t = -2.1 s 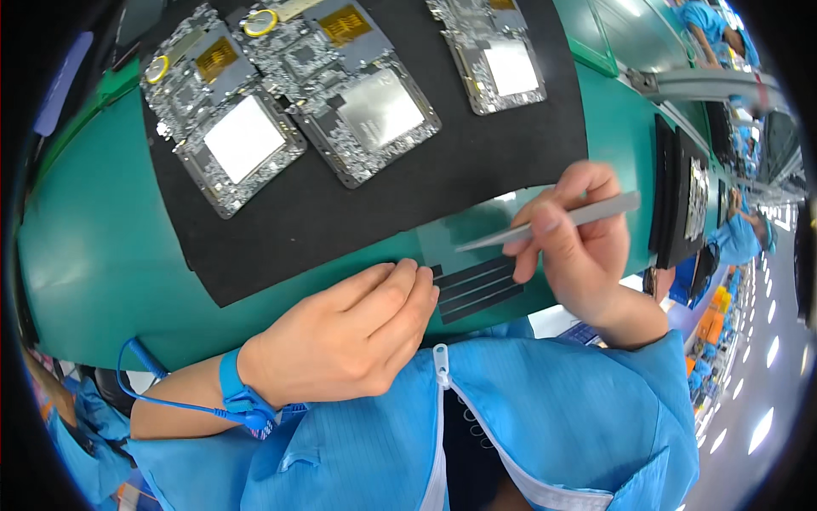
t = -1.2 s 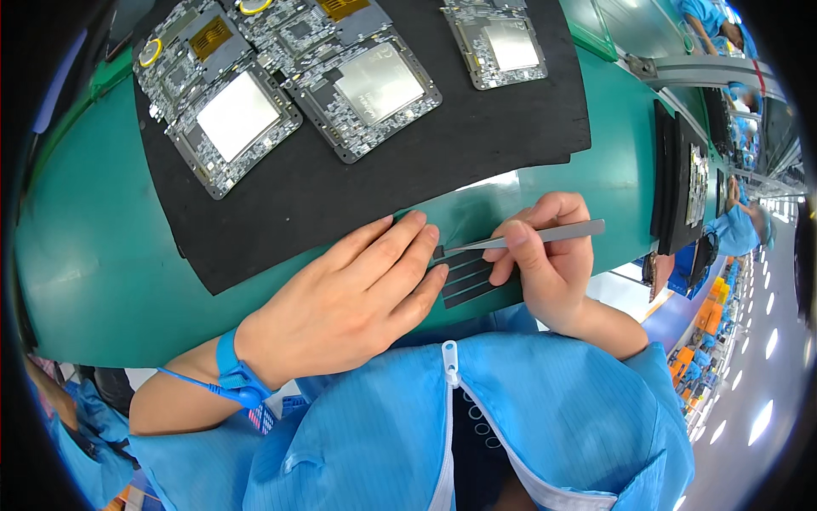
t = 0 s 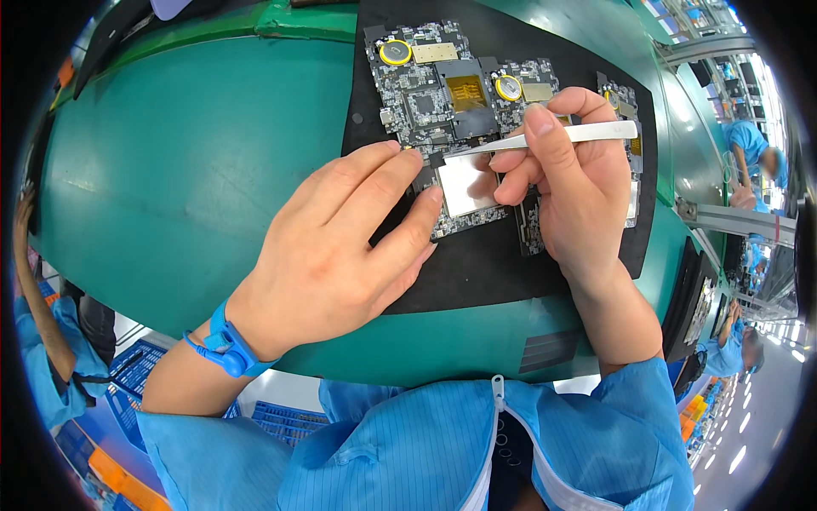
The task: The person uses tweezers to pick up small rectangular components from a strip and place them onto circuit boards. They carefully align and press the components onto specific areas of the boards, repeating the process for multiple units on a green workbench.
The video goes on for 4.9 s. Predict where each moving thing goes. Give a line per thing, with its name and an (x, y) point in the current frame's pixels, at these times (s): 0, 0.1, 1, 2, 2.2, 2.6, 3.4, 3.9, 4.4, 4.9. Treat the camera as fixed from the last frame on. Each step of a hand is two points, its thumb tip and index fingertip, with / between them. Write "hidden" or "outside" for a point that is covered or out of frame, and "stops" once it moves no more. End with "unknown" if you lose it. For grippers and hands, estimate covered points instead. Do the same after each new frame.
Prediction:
metal tweezers: (552, 167) (542, 138) (549, 147) (534, 204) (542, 212) (572, 221) hidden hidden (695, 344) (617, 328)
black foam tray with three circuit boards: (511, 166) (511, 166) (511, 166) (511, 166) (511, 166) (511, 166) (615, 237) (694, 303) (706, 303) (706, 303)
small black rectangular pad: (449, 185) (433, 160) (442, 166) (440, 164) (440, 164) hidden hidden hidden hidden hidden
left hand: (401, 247)/(435, 200) (397, 247)/(431, 201) (406, 250)/(438, 208) (394, 247)/(433, 202) (395, 244)/(433, 200) (393, 243)/(428, 205) (471, 256)/(445, 249) (691, 329)/(688, 309) (538, 362)/(564, 346) (523, 361)/(561, 338)

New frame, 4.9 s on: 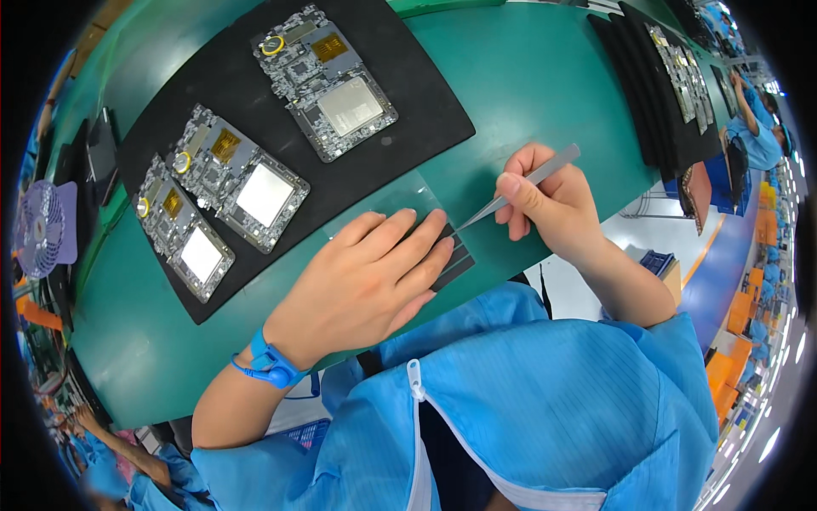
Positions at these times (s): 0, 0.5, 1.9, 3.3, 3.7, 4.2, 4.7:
metal tweezers: (520, 188) (520, 187) (401, 58) (386, 81) (391, 84) (524, 210) (517, 211)
small black rectangular pad: (449, 231) (450, 231) (327, 109) (314, 104) stops
left hand: (418, 296)/(442, 248) (416, 297)/(440, 249) (345, 197)/(335, 140) (341, 200)/(336, 140) (340, 193)/(334, 143) (403, 295)/(415, 265) (404, 301)/(418, 273)
right hand: (504, 176)/(506, 185) (502, 182)/(505, 187) (390, 34)/(394, 41) (363, 84)/(378, 55) (368, 82)/(381, 54) (507, 198)/(515, 178) (500, 205)/(508, 185)

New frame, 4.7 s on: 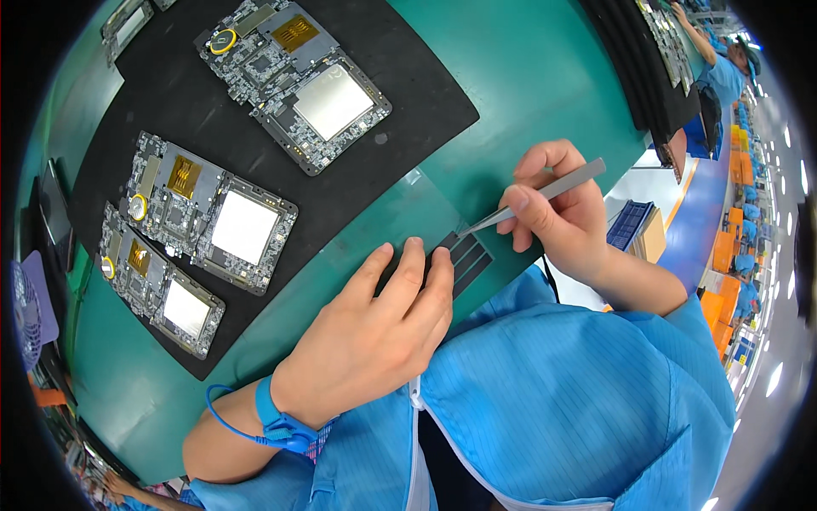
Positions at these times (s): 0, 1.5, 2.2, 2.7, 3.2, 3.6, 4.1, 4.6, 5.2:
metal tweezers: (534, 198) (259, 151) (270, 220) (292, 243) (515, 215) (528, 212) (539, 205) (178, 255) (191, 252)
small black rectangular pad: (451, 240) (224, 244) (196, 257) (211, 255) (212, 248) stops
small black rectangular pad: hidden hidden hidden hidden hidden (442, 249) (443, 254) (170, 326) (181, 310)
left hand: (422, 310)/(433, 278) (281, 298)/(256, 270) (280, 302)/(254, 272) (277, 297)/(251, 270) (401, 343)/(410, 305) (424, 318)/(429, 290) (422, 326)/(430, 295) (211, 348)/(191, 337) (227, 342)/(202, 330)
right hand: (516, 194)/(518, 170) (231, 145)/(241, 118) (256, 225)/(253, 218) (263, 252)/(265, 252) (501, 200)/(508, 182) (519, 202)/(520, 183) (539, 179)/(539, 156) (152, 256)/(166, 221) (170, 255)/(177, 219)

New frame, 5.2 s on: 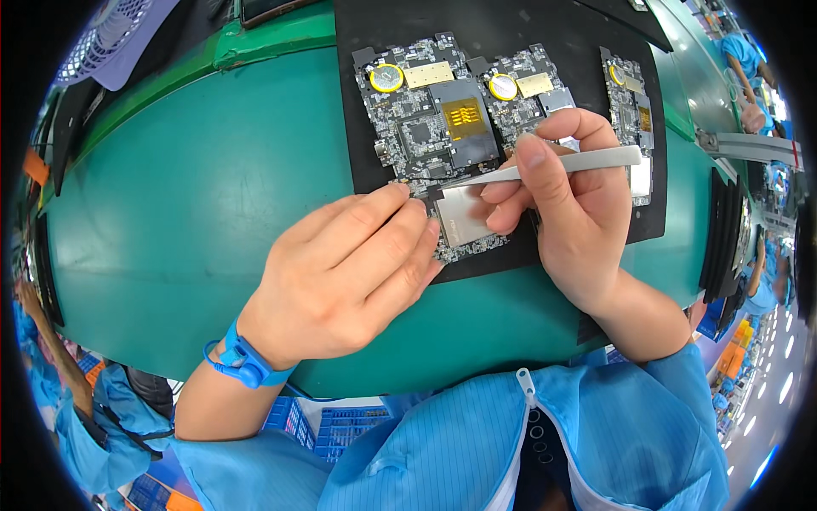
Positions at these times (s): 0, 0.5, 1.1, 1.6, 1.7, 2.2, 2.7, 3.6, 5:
metal tweezers: (543, 167) (541, 167) (542, 223) (527, 239) (528, 239) (695, 216) (659, 148) hidden (647, 290)
black foam tray with three circuit boards: (517, 147) (517, 147) (517, 147) (517, 147) (517, 147) (517, 147) (537, 131) (701, 215) (743, 258)
left hand: (409, 260)/(429, 230) (401, 256)/(422, 230) (403, 262)/(425, 231) (399, 260)/(422, 232) (396, 260)/(419, 232) (381, 262)/(396, 235) (319, 191)/(313, 171) (719, 237)/(711, 224) (557, 326)/(585, 303)
right hand: (529, 148)/(535, 128) (522, 152)/(530, 131) (494, 215)/(513, 201) (469, 232)/(488, 209) (472, 230)/(494, 207) (710, 185)/(696, 160) (644, 185)/(638, 156) (736, 270)/(741, 268) (649, 282)/(635, 283)

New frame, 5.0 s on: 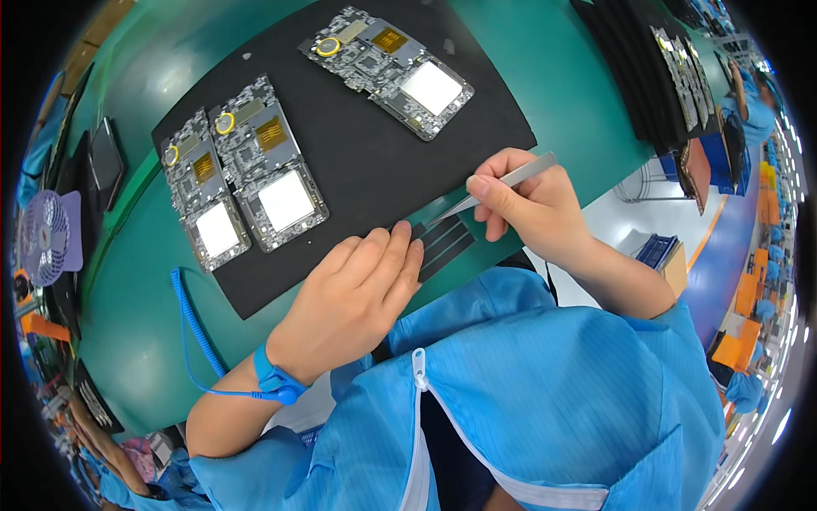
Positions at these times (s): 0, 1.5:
metal tweezers: (492, 190) (460, 61)
small black rectangular pad: (419, 230) (393, 114)
left hand: (403, 283)/(412, 247) (406, 187)/(406, 141)
right hand: (474, 182)/(476, 191) (450, 38)/(446, 38)

